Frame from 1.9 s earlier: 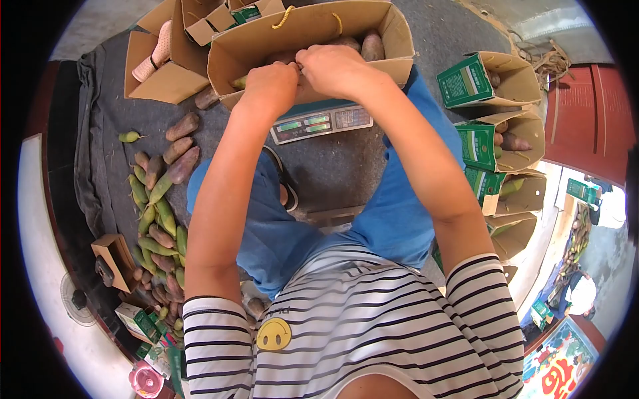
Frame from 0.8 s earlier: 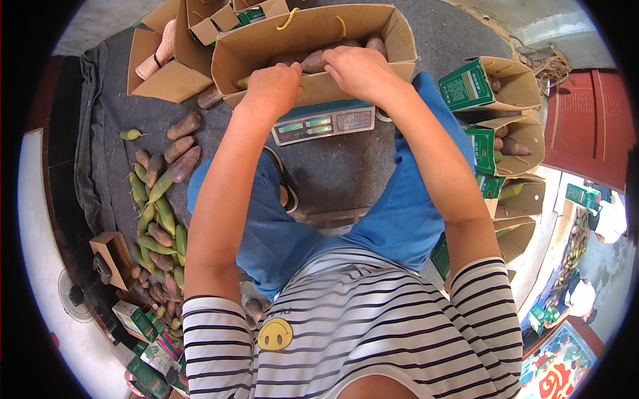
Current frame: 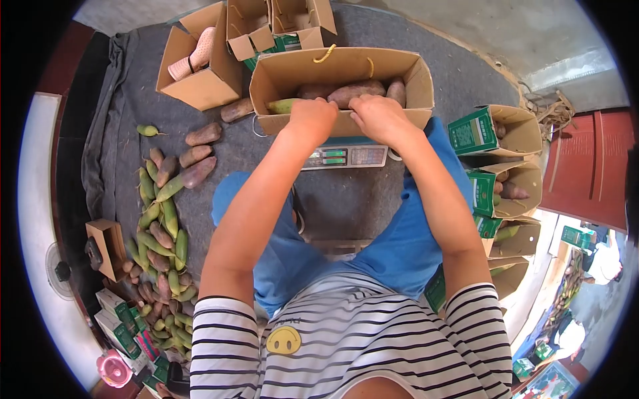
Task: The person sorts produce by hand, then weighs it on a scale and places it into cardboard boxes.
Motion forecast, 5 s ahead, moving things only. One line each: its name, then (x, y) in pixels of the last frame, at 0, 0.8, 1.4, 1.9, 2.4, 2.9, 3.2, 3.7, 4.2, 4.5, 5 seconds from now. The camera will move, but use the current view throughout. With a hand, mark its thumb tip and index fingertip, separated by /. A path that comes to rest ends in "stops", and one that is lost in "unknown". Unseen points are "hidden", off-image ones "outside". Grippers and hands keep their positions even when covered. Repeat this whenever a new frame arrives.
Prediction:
left hand: (320, 118)/(324, 111) (326, 120)/(327, 110) (327, 123)/(326, 110) (327, 126)/(326, 110) (329, 125)/(327, 110) (337, 117)/(322, 106) (341, 112)/(325, 100) (337, 113)/(323, 101) (332, 59)/(339, 67) (314, 53)/(335, 67) (323, 55)/(334, 68)
right hand: (354, 114)/(357, 110) (351, 116)/(356, 110) (355, 117)/(356, 111) (353, 117)/(356, 111) (353, 117)/(355, 112) (359, 101)/(364, 97) (361, 105)/(367, 101) (367, 105)/(372, 101) (386, 82)/(388, 65) (361, 75)/(370, 50) (563, 159)/(579, 160)

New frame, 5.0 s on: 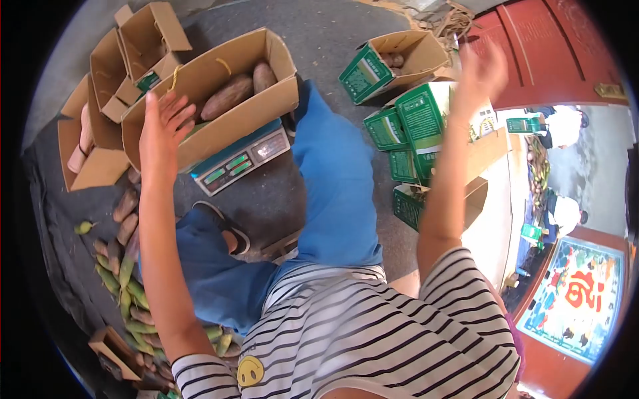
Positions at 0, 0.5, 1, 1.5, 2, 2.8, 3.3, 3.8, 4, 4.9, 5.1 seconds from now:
empty green and brown carton: (444, 130) (442, 126) outside outside (197, 17) (213, 15) stops
empty green and brown carton: hidden hidden hidden hidden hidden hidden (559, 219) (477, 132) (459, 126) outside outside
left hand: (149, 95)/(176, 94) (194, 104)/(196, 99) (214, 145)/(206, 121) (210, 140)/(203, 119) (210, 143)/(204, 119) (220, 146)/(209, 119) stops
right hand: (465, 57)/(487, 51) (480, 152)/(477, 147) outside (198, 15)/(205, 11) (187, 53)/(192, 47) (321, 122)/(317, 112) (382, 115)/(380, 100) (512, 161)/(513, 167) (491, 154)/(488, 161) outside (285, 7)/(291, 5)

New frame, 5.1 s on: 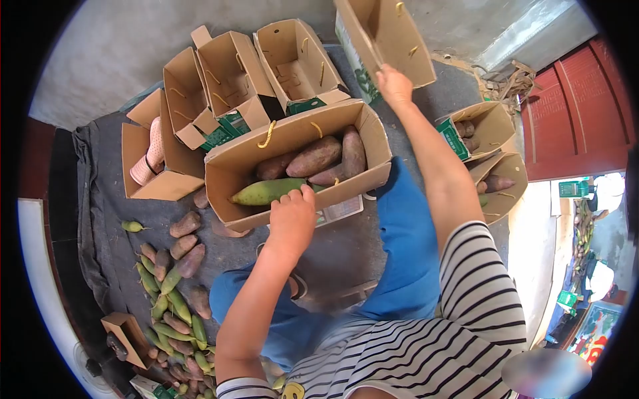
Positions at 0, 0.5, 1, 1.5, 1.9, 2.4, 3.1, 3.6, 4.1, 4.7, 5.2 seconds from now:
empty green and brown carton: (384, 45) (368, 74) stops
green carton of mixed radishes: (497, 187) (497, 187) (486, 190) (487, 244) (477, 295) (488, 262) (488, 262) (488, 262) (488, 262) hidden hidden
green carton of purple radishes: (476, 132) (476, 132) (476, 132) (476, 132) (476, 132) (468, 138) (484, 249) (493, 263) stops
empty green and brown carton: hidden hidden hidden hidden hidden hidden (581, 305) (521, 239) (473, 213) (458, 144) (410, 71)
left hand: (312, 217)/(302, 190) (312, 216)/(305, 187) (313, 213)/(307, 187) (312, 213)/(311, 188) (310, 213)/(307, 188) (310, 211)/(308, 188) (309, 214)/(305, 188) (308, 217)/(305, 189) (306, 218)/(303, 191) (307, 215)/(301, 192) (297, 210)/(300, 195)
right hand: (377, 75)/(382, 72) (400, 101)/(402, 88) (497, 209)/(496, 217) (495, 276)/(489, 285) (491, 313)/(490, 319) (480, 147)/(480, 158) (496, 271)/(495, 279) (570, 252)/(578, 251) (456, 186)/(456, 188) (451, 154)/(453, 145) (405, 87)/(400, 77)

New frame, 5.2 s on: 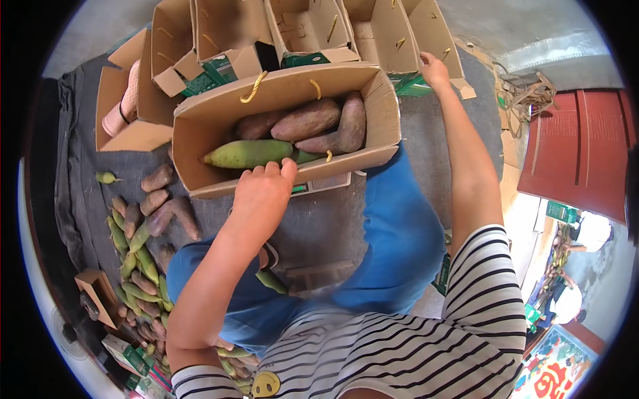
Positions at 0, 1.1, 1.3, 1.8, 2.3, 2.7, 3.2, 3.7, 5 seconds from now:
cardboard box of radishes with yellow handles: (287, 128) (280, 125) (281, 122) (405, 149) (480, 220) (467, 226) stops
green and brown carton with yellow handles: hidden hidden hidden hidden (553, 293) (553, 293) (514, 245) (479, 73) (246, 139)
left hand: (276, 186)/(283, 168) (280, 188)/(276, 174) (281, 186)/(278, 174) (406, 211)/(406, 208) (393, 222)/(414, 203) (337, 216)/(347, 199) (320, 219)/(318, 207) (315, 225)/(320, 214) (336, 235)/(335, 221)
right hand: (425, 63)/(422, 51) (291, 88)/(288, 86) (290, 89)/(287, 87) (458, 160)/(462, 153) (495, 240)/(494, 246) (523, 298)/(531, 288) (548, 256)/(541, 247) (506, 193)/(509, 178) (306, 185)/(296, 157)

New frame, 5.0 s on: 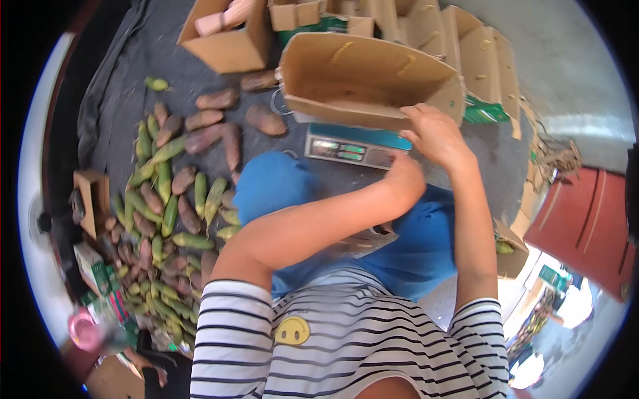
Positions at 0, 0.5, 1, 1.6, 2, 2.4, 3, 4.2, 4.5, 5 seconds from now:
green and brown carton with yellow handles: (371, 82) (361, 84) (362, 88) (361, 83) (369, 84) (388, 89) (402, 86) (380, 99) (370, 98) (373, 87)
large tapered purple radish: hidden (246, 191) (246, 191) (250, 185) (242, 160) (320, 72) (376, 98) (353, 108) stops
left hand: (406, 189)/(406, 178) (440, 212)/(441, 192) (260, 177)/(259, 170) (275, 198)/(274, 183) (239, 161)/(217, 158) (295, 91)/(254, 61) (338, 160)/(329, 169) (237, 206)/(230, 203) (250, 215)/(247, 202) (256, 198)/(250, 190)
right hand: (408, 134)/(407, 111) (394, 123)/(395, 117) (392, 121)/(396, 117) (393, 122)/(397, 118) (394, 121)/(398, 116) (397, 123)/(396, 120) (396, 122)/(391, 118) (401, 135)/(403, 126) stops

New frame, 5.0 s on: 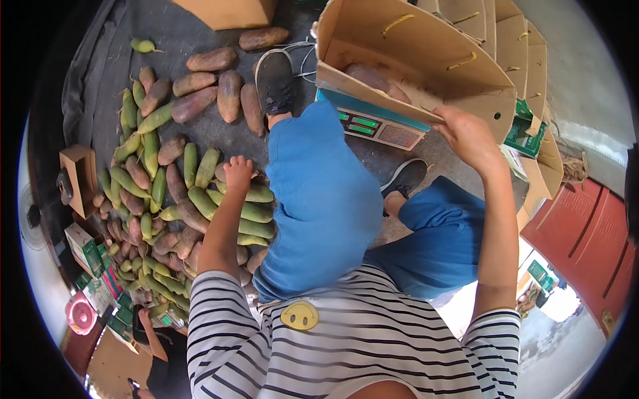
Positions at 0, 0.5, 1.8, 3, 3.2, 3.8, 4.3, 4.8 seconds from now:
green and brown carton with yellow handles: (414, 65) (428, 72) (420, 71) (413, 82) (409, 80) (433, 72) (430, 77) (416, 87)
brownish purple radish: (234, 172) (225, 111) (421, 84) (421, 84) (421, 84) (421, 84) hidden hidden
green radish: (253, 193) (253, 193) (247, 181) (408, 82) stops
small purple radish: hidden hidden hidden (230, 200) (231, 200) (224, 194) (378, 53) (380, 65)
left hand: (252, 173)/(245, 164) (236, 131)/(207, 117) (258, 183)/(252, 171) (234, 201)/(215, 199) (234, 198)/(214, 199) (229, 194)/(218, 195) (386, 79)/(353, 16) (249, 183)/(235, 188)
right hand: (439, 127)/(441, 120) (438, 128)/(441, 122) (440, 127)/(440, 118) (435, 130)/(435, 120) (432, 135)/(429, 124) (438, 134)/(439, 126) (438, 132)/(439, 122) (435, 130)/(435, 120)

